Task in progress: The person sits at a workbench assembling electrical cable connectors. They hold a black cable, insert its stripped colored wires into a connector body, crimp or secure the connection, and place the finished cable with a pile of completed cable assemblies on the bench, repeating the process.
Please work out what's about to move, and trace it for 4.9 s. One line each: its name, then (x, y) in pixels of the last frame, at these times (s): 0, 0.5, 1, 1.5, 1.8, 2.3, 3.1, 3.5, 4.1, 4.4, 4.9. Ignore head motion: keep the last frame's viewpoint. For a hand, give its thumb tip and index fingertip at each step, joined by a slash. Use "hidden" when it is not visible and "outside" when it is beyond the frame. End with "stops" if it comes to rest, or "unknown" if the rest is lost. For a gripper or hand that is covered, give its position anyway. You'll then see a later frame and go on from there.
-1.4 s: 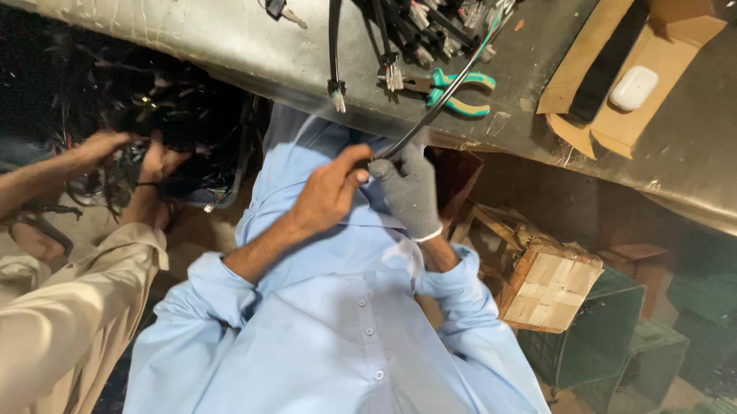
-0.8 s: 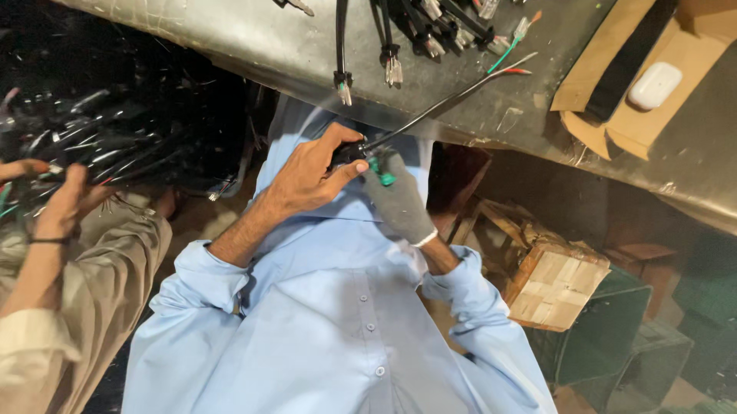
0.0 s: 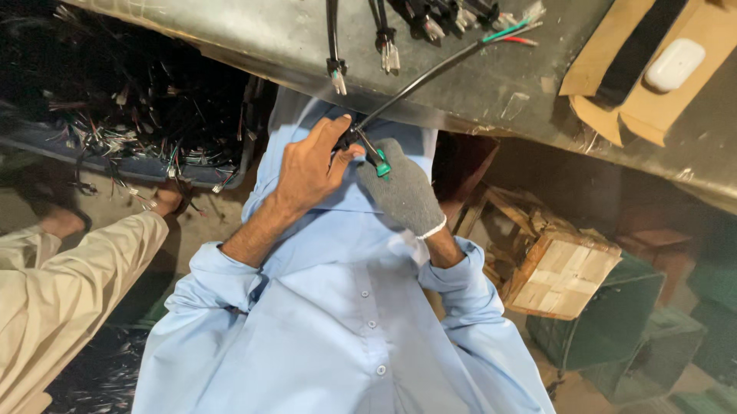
green and yellow pliers: (377, 159) (371, 153) (364, 139) (379, 148) (415, 133) (445, 66) (451, 66) stops
black cable with switch and colored wires: (423, 79) (428, 86) (430, 79) (417, 86) (84, 94) hidden hidden hidden hidden hidden hidden
black cable with switch and colored wires: (332, 17) (332, 17) (332, 17) (332, 17) (332, 17) (413, 50) (523, 93) (434, 162) (338, 101) (463, 103) (485, 121)
left hand: (360, 148)/(346, 119) (355, 138)/(349, 111) (352, 135)/(340, 101) (350, 148)/(334, 116) (220, 88)/(150, 72) unknown
right hand: (363, 170)/(377, 153) (356, 160)/(368, 151) (346, 144)/(360, 134) (356, 158)/(367, 138) (397, 134)/(408, 107) (413, 78)/(453, 39) (486, 128)/(447, 140) (391, 185)/(393, 167) (393, 141)/(387, 136) (393, 136)/(389, 127) (377, 162)/(384, 140)

